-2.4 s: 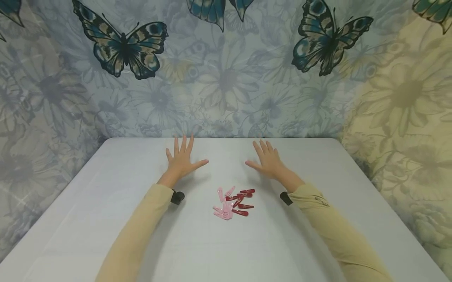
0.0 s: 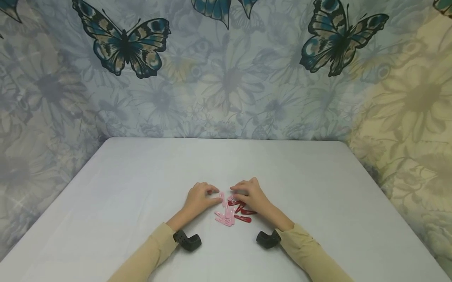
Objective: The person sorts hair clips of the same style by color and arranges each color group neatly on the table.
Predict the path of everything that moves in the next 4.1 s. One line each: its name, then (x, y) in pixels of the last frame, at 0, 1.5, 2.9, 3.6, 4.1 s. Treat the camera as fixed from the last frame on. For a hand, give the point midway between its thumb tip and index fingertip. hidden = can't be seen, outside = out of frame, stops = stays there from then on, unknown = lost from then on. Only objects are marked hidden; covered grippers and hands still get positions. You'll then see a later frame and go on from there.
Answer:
pink hair clip: (223, 198) (225, 196) (218, 195) (215, 185) (207, 181)
left hand: (226, 197) (230, 194) (225, 192) (221, 181) (213, 180)

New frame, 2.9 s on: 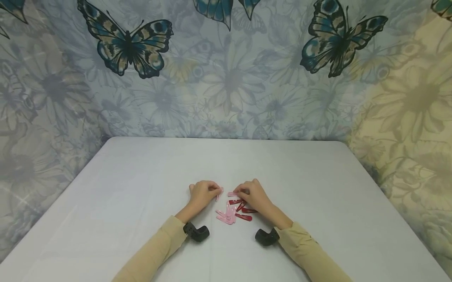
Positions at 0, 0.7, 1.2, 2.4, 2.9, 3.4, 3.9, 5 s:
pink hair clip: (219, 193) (216, 184) (209, 180) (174, 165) (168, 164) stops
left hand: (226, 191) (222, 180) (214, 179) (177, 163) (173, 162) stops

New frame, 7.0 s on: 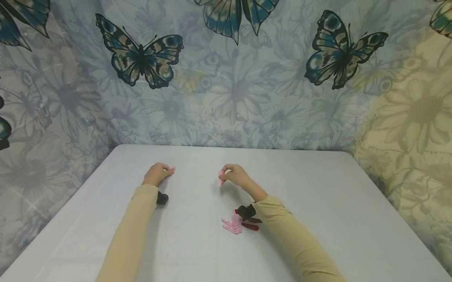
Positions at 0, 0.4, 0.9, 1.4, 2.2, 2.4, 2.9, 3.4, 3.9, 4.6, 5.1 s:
pink hair clip: (221, 178) (210, 174) (195, 173) (184, 173) (179, 172) stops
right hand: (226, 177) (215, 173) (200, 172) (192, 172) (187, 173) (187, 173) (187, 172) (199, 157) (209, 154) (232, 184) (245, 215)

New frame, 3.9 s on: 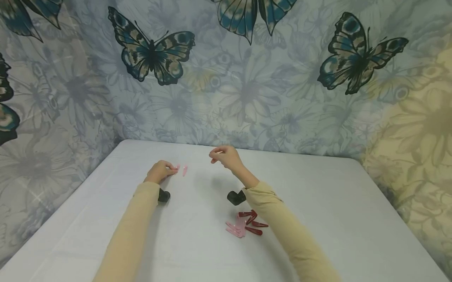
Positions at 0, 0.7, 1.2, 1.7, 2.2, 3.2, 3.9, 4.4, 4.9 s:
pink hair clip: hidden hidden (243, 226) (243, 226) (242, 223) (239, 222) (242, 207) (228, 183) (212, 168)
right hand: (216, 154) (238, 187) (250, 219) (252, 228) (250, 228) (247, 223) (247, 205) (232, 181) (217, 167)

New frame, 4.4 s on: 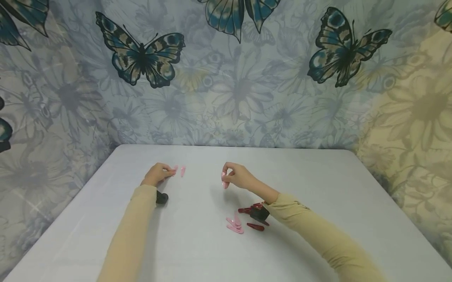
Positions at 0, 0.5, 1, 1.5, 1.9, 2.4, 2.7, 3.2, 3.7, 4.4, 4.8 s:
pink hair clip: (225, 180) (209, 167) (200, 169) (194, 170) (191, 171) stops
right hand: (229, 179) (213, 166) (205, 167) (201, 167) (197, 169) (197, 170) (197, 171) (199, 170) (207, 162) (228, 162) (234, 183)

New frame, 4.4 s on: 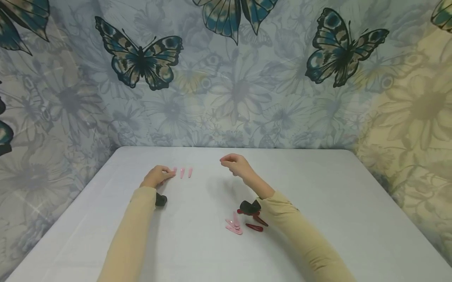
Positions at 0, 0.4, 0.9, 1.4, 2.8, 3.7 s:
pink hair clip: (236, 219) (236, 219) (236, 219) (232, 220) (230, 207) (212, 187)
right hand: (227, 162) (232, 184) (240, 222) (239, 225) (236, 211) (218, 182)

